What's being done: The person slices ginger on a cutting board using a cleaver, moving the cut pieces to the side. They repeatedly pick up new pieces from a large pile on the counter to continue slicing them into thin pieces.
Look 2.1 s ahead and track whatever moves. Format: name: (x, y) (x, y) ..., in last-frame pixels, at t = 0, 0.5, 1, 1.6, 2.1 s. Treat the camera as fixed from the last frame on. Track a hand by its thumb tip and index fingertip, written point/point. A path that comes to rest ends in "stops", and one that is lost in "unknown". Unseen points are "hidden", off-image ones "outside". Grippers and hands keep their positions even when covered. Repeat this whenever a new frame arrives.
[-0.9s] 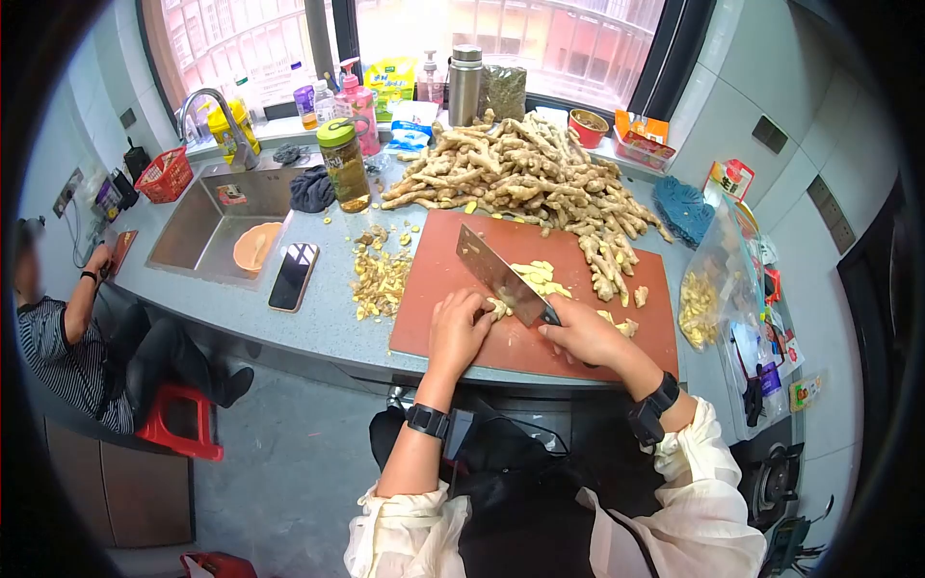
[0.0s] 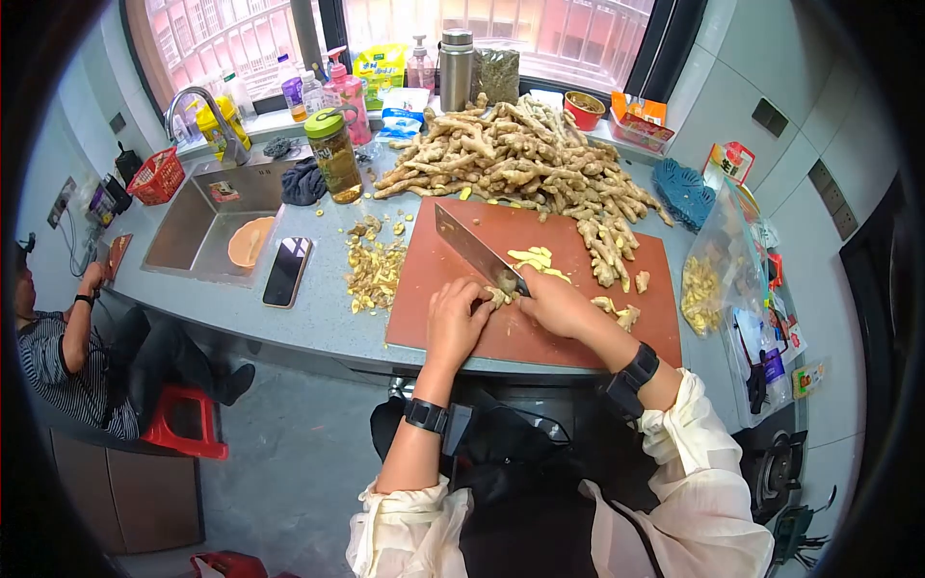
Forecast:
steel cleaver with black handle: (480, 253) (494, 269) (481, 255) (477, 261) (495, 271)
right hand: (518, 301)/(526, 285) (538, 321)/(545, 305) (522, 302)/(527, 284) (520, 308)/(529, 293) (542, 323)/(549, 305)

